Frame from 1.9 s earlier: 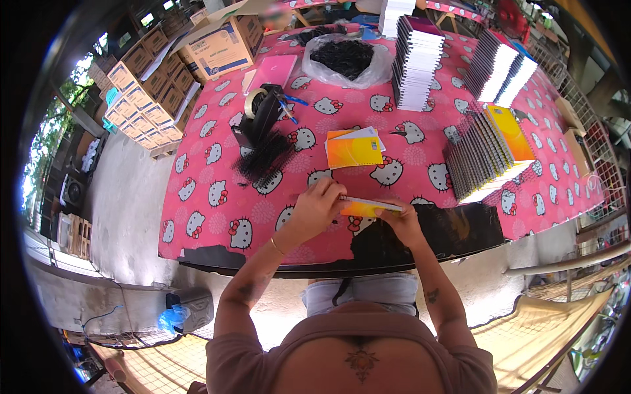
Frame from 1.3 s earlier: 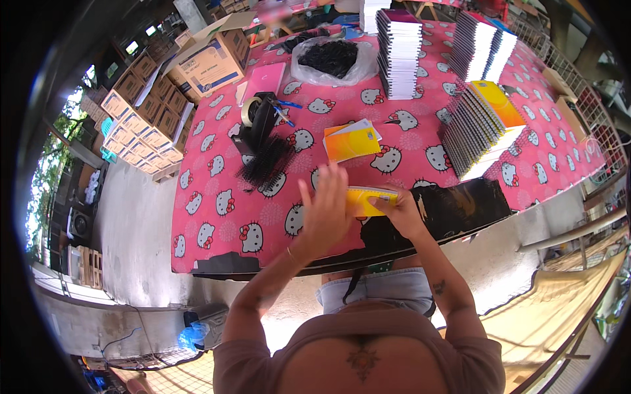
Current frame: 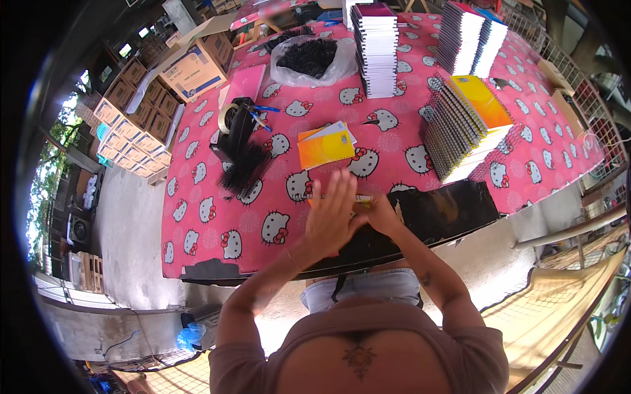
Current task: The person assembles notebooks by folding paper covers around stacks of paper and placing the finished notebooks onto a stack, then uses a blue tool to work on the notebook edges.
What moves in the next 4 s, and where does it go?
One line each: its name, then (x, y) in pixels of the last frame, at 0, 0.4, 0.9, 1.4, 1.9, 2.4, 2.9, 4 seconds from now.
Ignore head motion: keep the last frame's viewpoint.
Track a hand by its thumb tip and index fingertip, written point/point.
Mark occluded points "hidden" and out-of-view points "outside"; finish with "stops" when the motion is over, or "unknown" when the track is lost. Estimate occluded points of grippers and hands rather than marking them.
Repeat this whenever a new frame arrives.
yellow-orange spiral notebook: (345, 203) (353, 203) (362, 206) (476, 72) (480, 100) stops
yellow-orange spiral notebook: (326, 149) (326, 149) (326, 149) (326, 149) (326, 149) (329, 145) (355, 186) (356, 191)
left hand: (366, 219)/(351, 181) (357, 204)/(356, 192) (356, 208)/(355, 198) (459, 92)/(470, 80) (381, 113)/(388, 99) (323, 171)/(329, 154) (338, 196)/(339, 173) (298, 187)/(297, 174)
right hand: (352, 204)/(348, 194) (358, 207)/(356, 194) (371, 203)/(372, 195) (506, 129)/(515, 116) (540, 161)/(546, 145) (395, 194)/(392, 184) (361, 187)/(369, 162) (365, 193)/(360, 183)

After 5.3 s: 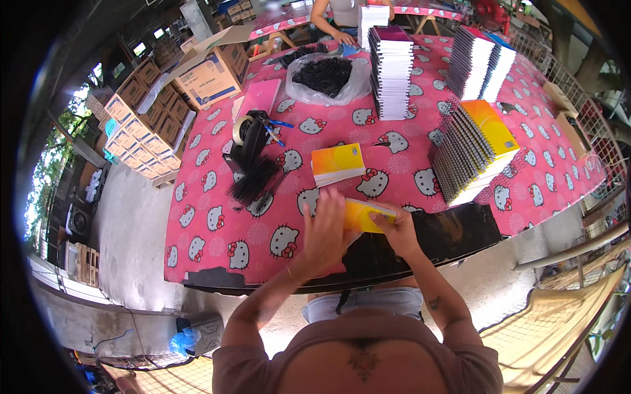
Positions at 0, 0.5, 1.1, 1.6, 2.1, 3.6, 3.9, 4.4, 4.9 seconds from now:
yellow-orange spiral notebook: (367, 217) (373, 231) (375, 226) (377, 220) (380, 224) (525, 76) (519, 108) (491, 119) (491, 123)
left hand: (357, 231)/(340, 198) (364, 250)/(355, 213) (375, 231)/(361, 186) (391, 239)/(381, 192) (380, 222)/(378, 215) (525, 63)/(509, 45) (512, 81)/(507, 60) (409, 122)/(408, 111) (332, 179)/(338, 166)
right hand: (372, 215)/(369, 205) (376, 223)/(369, 211) (373, 227)/(373, 205) (374, 224)/(386, 188) (384, 227)/(389, 196) (515, 150)/(534, 113) (543, 117)/(548, 101) (481, 146)/(486, 127) (401, 188)/(401, 169)

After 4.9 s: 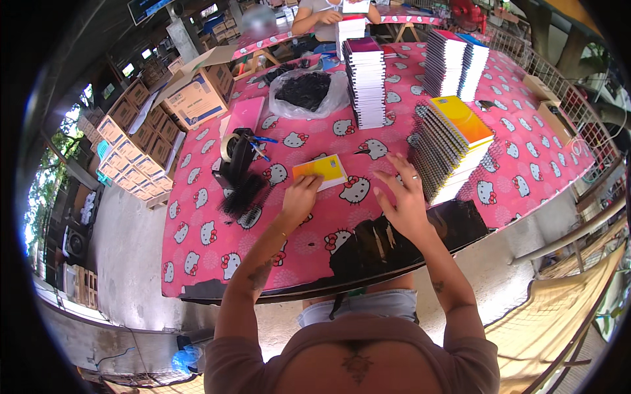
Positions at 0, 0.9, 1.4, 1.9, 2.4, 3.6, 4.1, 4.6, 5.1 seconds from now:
yellow-orange spiral notebook: (318, 170) (320, 165) (362, 212) (365, 215) (360, 215) (354, 220) (355, 223) (360, 223) (365, 228)
yellow notebook cover: hidden hidden (323, 175) (326, 174) (362, 216) hidden hidden hidden hidden
left hand: (316, 189)/(321, 176) (319, 176)/(319, 173) (351, 201)/(356, 192) (308, 179)/(310, 173) (351, 223)/(354, 199) (322, 223)/(322, 213) (332, 223)/(332, 215) (356, 254)/(337, 221) (362, 262)/(354, 222)
right hand: (379, 190)/(377, 173) (365, 215)/(363, 197) (374, 212)/(379, 197) (379, 218)/(381, 210) (371, 224)/(379, 209) (364, 227)/(361, 218) (366, 229)/(364, 222) (368, 223)/(367, 216) (371, 230)/(368, 223)

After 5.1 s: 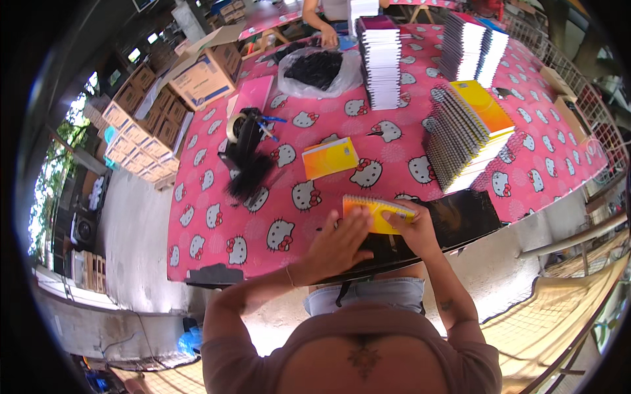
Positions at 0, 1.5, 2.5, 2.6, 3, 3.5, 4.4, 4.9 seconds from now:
yellow-orange spiral notebook: (378, 216) (371, 210) (388, 214) (390, 215) (397, 210) (482, 101) stops
yellow-orange spiral notebook: (329, 159) (329, 159) (329, 159) (329, 159) (329, 159) (329, 159) (336, 153) (378, 198)
left hand: (372, 249)/(365, 207) (395, 249)/(391, 211) (391, 209)/(393, 202) (391, 210)/(394, 203) (386, 211)/(395, 200) (466, 112)/(480, 108) (324, 173)/(323, 154) (354, 200)/(356, 190)
right hand: (382, 217)/(380, 208) (385, 216)/(382, 211) (408, 211)/(405, 205) (406, 214)/(405, 208) (408, 206)/(415, 198) (511, 130)/(510, 117) (404, 198)/(399, 189) (386, 200)/(392, 178)

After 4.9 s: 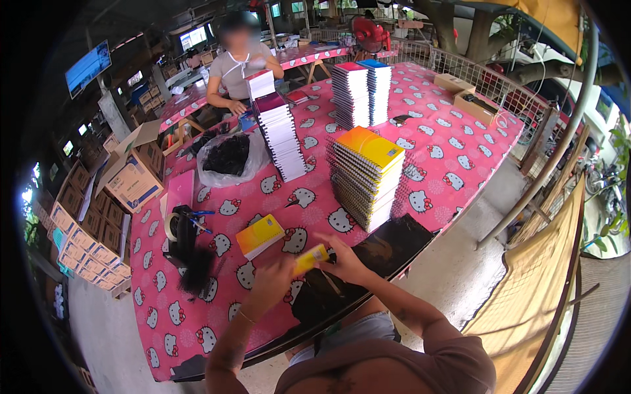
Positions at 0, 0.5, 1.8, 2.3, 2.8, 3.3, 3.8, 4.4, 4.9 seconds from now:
yellow-orange spiral notebook: (309, 260) (307, 273) (304, 269) (302, 269) (301, 270) (304, 277) (307, 275) (300, 265) (295, 271)
left hand: (291, 268)/(290, 259) (298, 279)/(293, 261) (247, 278)/(245, 264) (276, 275)/(272, 268) (274, 272)/(272, 262) (285, 279)/(283, 267) (306, 274)/(282, 248) (324, 294)/(299, 261) (328, 291)/(301, 255)
right hand: (316, 259)/(315, 239) (312, 273)/(314, 261) (316, 270)/(309, 261) (317, 272)/(311, 264) (316, 271)/(310, 263) (322, 272)/(317, 266) (318, 270)/(315, 264) (311, 266)/(305, 259) (308, 274)/(299, 258)

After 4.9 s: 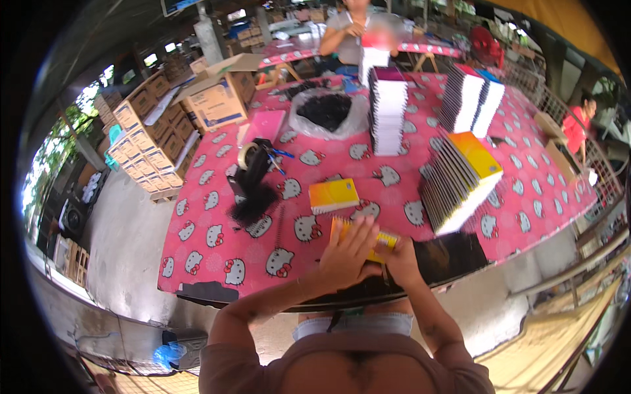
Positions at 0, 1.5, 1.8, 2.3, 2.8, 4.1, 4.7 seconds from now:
yellow-orange spiral notebook: (365, 241) (379, 257) (380, 255) (384, 255) (468, 176) (476, 151) (476, 151)
yellow-orange unbound notebook: (333, 193) (333, 193) (333, 193) (333, 193) (333, 193) (336, 194) (373, 224)
left hand: (379, 273)/(373, 229) (384, 250)/(381, 243) (385, 252)/(383, 244) (383, 254)/(381, 245) (467, 150)/(473, 127) (336, 211)/(338, 203) (356, 222)/(365, 214)
right hand: (370, 249)/(368, 231) (396, 255)/(393, 247) (393, 256)/(393, 249) (395, 249)/(399, 245) (483, 182)/(487, 157) (393, 244)/(393, 229) (385, 244)/(397, 220)

